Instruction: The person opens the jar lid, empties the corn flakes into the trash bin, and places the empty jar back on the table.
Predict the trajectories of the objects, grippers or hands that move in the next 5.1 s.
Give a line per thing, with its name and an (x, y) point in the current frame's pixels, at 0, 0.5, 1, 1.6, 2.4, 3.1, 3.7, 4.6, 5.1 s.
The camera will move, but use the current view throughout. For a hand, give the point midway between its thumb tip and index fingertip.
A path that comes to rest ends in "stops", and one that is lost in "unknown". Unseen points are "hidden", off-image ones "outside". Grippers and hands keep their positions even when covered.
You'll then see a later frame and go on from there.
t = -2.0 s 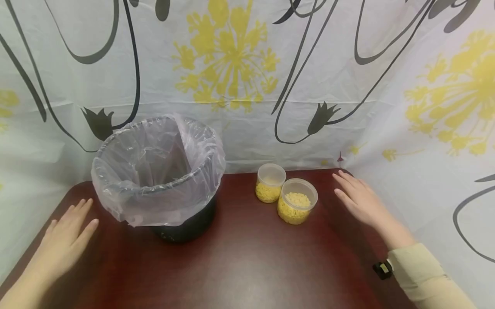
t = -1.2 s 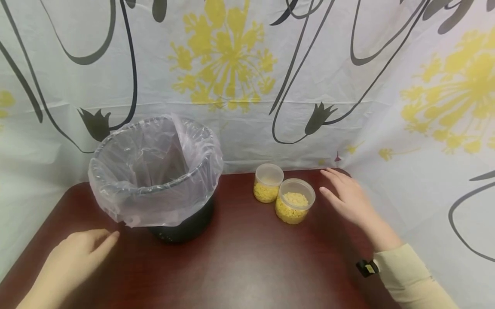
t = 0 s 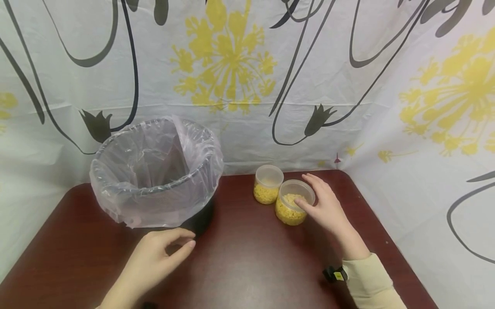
large clear jar of corn flakes: (293, 206) (293, 206) (293, 206) (293, 206) (288, 209) (280, 215) (268, 224) (256, 236) (253, 241)
translucent round jar lid: (296, 195) (296, 195) (296, 195) (296, 195) (292, 197) (284, 201) (271, 209) (257, 225) (254, 231)
left hand: (199, 241) (221, 235) (237, 229) (245, 219) (246, 217) (248, 220) (252, 224) (259, 230) (257, 238)
right hand: (303, 188) (297, 191) (293, 193) (295, 192) (294, 194) (287, 198) (275, 206) (261, 223) (257, 230)

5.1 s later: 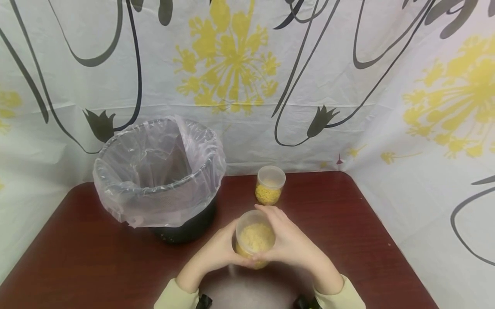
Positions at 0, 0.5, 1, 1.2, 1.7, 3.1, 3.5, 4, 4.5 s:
large clear jar of corn flakes: (255, 242) (252, 246) (251, 252) stops
translucent round jar lid: (256, 232) (253, 238) (251, 243) (250, 243) (250, 246) stops
left hand: (259, 239) (259, 244) (256, 248) (254, 248) (256, 249) (255, 253) stops
right hand: (259, 231) (255, 238) (253, 243) (252, 243) (252, 247) (252, 250) stops

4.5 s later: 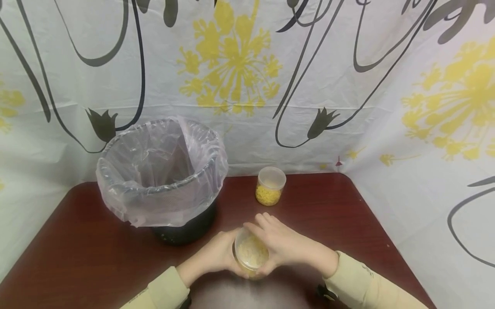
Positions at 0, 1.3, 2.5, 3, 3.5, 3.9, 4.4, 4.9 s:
right hand: (255, 251) (252, 256) (258, 256) (247, 254) (248, 257) (250, 257) (256, 262) (244, 257)

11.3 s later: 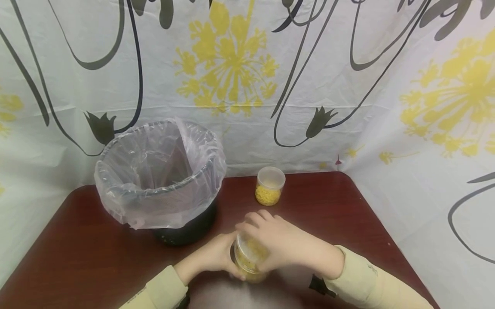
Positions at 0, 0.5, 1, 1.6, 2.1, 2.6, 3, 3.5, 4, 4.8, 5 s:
large clear jar of corn flakes: (252, 259) (254, 257) (255, 257) (255, 256) (255, 256) (255, 256) (254, 256) (251, 256) (243, 255) (234, 255) (231, 255)
translucent round jar lid: (254, 245) (266, 233) (288, 221) (296, 221) (298, 227) (297, 231) (299, 231) (300, 232) (301, 233) stops
left hand: (252, 257) (255, 254) (254, 255) (253, 254) (253, 254) (253, 255) (253, 254) (250, 253) (242, 252) (233, 253) (230, 254)
right hand: (251, 248) (265, 232) (283, 220) (293, 220) (294, 226) (294, 229) (293, 230) (294, 230) (294, 230) (293, 229) (292, 225)

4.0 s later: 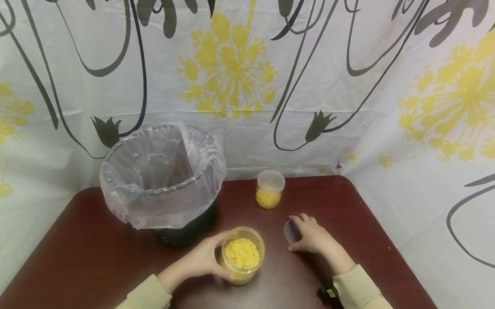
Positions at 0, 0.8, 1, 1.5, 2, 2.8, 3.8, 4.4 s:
large clear jar of corn flakes: (242, 256) (233, 256) (230, 255) (222, 252) (213, 252) (195, 252) (165, 241) (152, 236)
left hand: (241, 253) (232, 254) (229, 254) (222, 252) (210, 252) (194, 254) (163, 245) (150, 242)
right hand: (293, 233) (292, 232) (291, 227) (284, 200) (272, 172) (236, 155) (213, 154) (214, 157)

